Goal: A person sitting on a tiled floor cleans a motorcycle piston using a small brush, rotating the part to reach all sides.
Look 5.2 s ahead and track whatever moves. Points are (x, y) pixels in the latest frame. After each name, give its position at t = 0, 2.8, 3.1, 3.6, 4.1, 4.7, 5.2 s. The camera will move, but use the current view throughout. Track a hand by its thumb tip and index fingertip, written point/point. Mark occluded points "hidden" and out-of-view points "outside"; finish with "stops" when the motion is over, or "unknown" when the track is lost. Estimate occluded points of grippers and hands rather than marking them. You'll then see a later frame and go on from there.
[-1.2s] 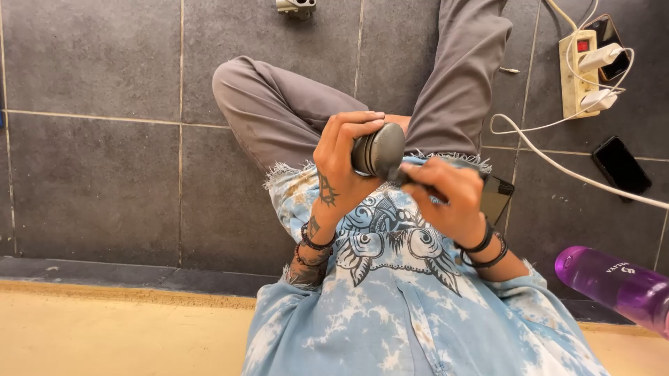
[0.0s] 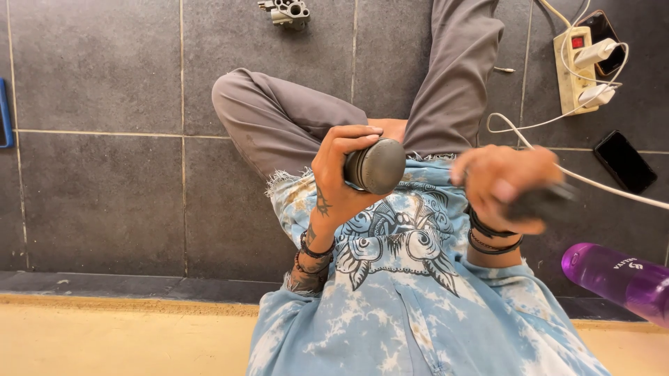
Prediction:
gray metal piston: (374, 167) (364, 169) (371, 169) (372, 168) (374, 168) (379, 178) (382, 181)
small black brush: (533, 201) (528, 318) (428, 157) (428, 164) (420, 191) (442, 168) (448, 171)
left hand: (399, 172)/(376, 141) (401, 177)/(362, 145) (396, 180)/(369, 144) (392, 159)/(376, 142) (397, 162)/(377, 144) (399, 170)/(384, 153) (400, 169)/(387, 152)
right hand: (540, 208)/(511, 201) outside (403, 169)/(403, 151) (408, 162)/(409, 151) (401, 191)/(402, 179) (421, 165)/(424, 154) (426, 170)/(430, 157)

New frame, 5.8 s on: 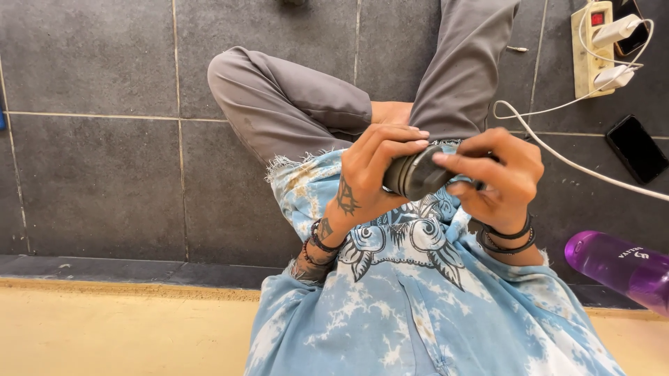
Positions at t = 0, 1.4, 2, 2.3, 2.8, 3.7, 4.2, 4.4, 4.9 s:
gray metal piston: (416, 173) (384, 144) (376, 153) (369, 149) (374, 155) (372, 146) (378, 151) (375, 146) (384, 153)
small black brush: (470, 172) (432, 178) (446, 165) (424, 182) (445, 143) (420, 183) (440, 135) (427, 173) (454, 142)
left hand: (433, 178)/(423, 144) (405, 131)/(389, 115) (400, 144)/(380, 125) (392, 137)/(372, 122) (398, 143)/(377, 124) (407, 150)/(369, 119) (404, 140)/(381, 122) (403, 139)/(377, 122) (405, 141)/(389, 126)
right hand: (440, 186)/(440, 157) (406, 175)/(405, 161) (417, 163)/(414, 152) (399, 179)/(400, 169) (422, 138)/(420, 130) (389, 179)/(395, 169) (411, 127)/(417, 123) (394, 174)/(399, 166) (414, 143)/(416, 134)

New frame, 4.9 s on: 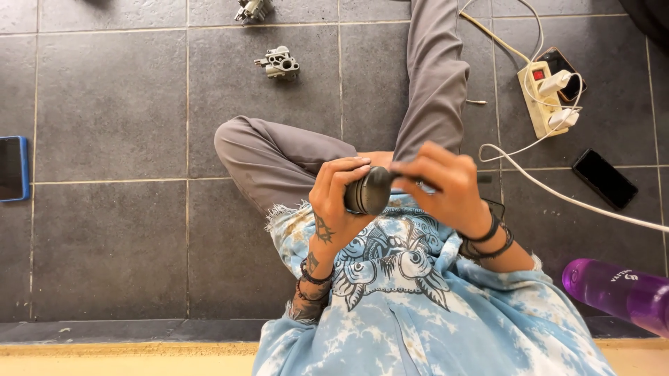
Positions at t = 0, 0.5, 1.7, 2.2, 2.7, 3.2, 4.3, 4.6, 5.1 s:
gray metal piston: (367, 191) (361, 185) (364, 189) (361, 187) (362, 186) (346, 165) (364, 178) (362, 178) (354, 192)
small black brush: (423, 178) (412, 203) (420, 172) (410, 206) (420, 182) (418, 164) (427, 175) (428, 177) (417, 174)
left hand: (384, 179)/(369, 168) (387, 180)/(362, 164) (380, 183)/(364, 164) (382, 185)/(361, 165) (379, 180)/(363, 162) (323, 164)/(332, 142) (361, 193)/(359, 148) (346, 182)/(354, 149) (372, 207)/(350, 162)
right hand: (391, 180)/(392, 173) (379, 212)/(383, 204) (392, 167)/(395, 162) (375, 210)/(381, 204) (388, 179)/(394, 175) (436, 159)/(418, 152) (376, 221)/(396, 185) (377, 221)/(397, 185) (386, 215)/(401, 179)

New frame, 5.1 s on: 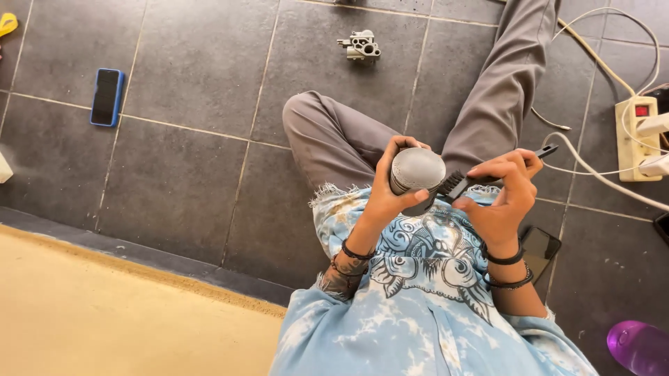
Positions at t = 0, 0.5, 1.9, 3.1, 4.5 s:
gray metal piston: (417, 179) (425, 174) (421, 175) (417, 175) (429, 169)
small black brush: (491, 174) (491, 187) (490, 188) (492, 181) (482, 185)
left hand: (433, 197)/(419, 148) (432, 198)/(425, 144) (432, 200)/(416, 147) (431, 197)/(410, 150) (447, 180)/(432, 141)
right hand: (447, 208)/(471, 176) (437, 228)/(458, 195) (434, 226)/(455, 193) (432, 221)/(455, 190) (448, 217)/(464, 189)

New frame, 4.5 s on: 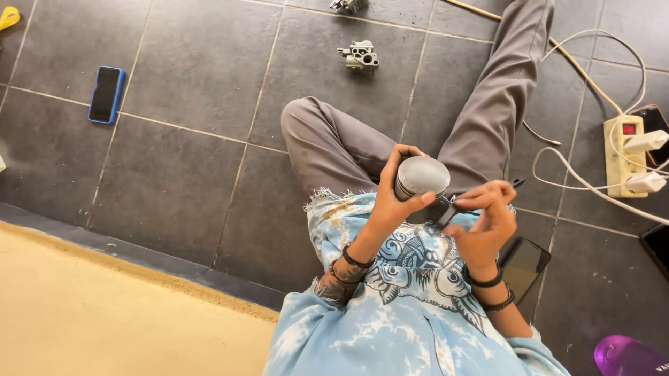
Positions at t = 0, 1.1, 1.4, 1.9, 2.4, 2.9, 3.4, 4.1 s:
gray metal piston: (422, 186) (436, 188) (436, 185) (437, 189) (423, 188) (418, 188) (430, 185) (438, 174)
small black brush: (473, 203) (511, 184) (518, 184) (499, 201) (485, 205) (478, 212) (501, 207) (497, 201)
left hand: (439, 196)/(425, 158) (442, 196)/(440, 158) (446, 197)/(439, 157) (439, 203)/(441, 161) (407, 186)/(434, 160) (403, 186)/(429, 156) (434, 194)/(445, 154) (444, 179)/(446, 145)
right hand: (439, 232)/(455, 206) (473, 209)/(492, 183) (469, 212)/(491, 185) (465, 233)/(479, 199) (450, 239)/(462, 207) (446, 249)/(459, 216) (450, 249)/(481, 221) (470, 228)/(495, 201)

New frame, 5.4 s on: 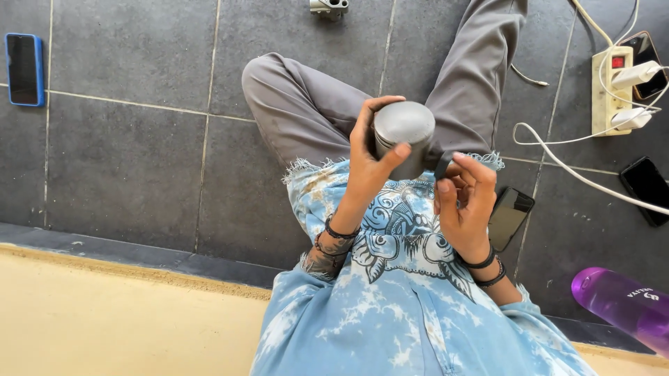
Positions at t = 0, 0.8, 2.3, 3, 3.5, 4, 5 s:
gray metal piston: (403, 137) (404, 140) (399, 134) (400, 142) (418, 151) (410, 141) (401, 144)
small black brush: (452, 175) (457, 176) (447, 181) (444, 184) (471, 170) (441, 186) (460, 161)
left hand: (413, 148)/(402, 99) (415, 151)/(410, 103) (403, 147)/(390, 93) (416, 160)/(401, 101) (437, 167)/(421, 110) (424, 158)/(411, 104) (418, 157)/(403, 99)
right hand: (445, 179)/(457, 152) (443, 176)/(454, 150) (441, 183)/(456, 153) (436, 193)/(449, 165) (462, 182)/(479, 153) (437, 191)/(446, 164) (447, 168)/(459, 133)

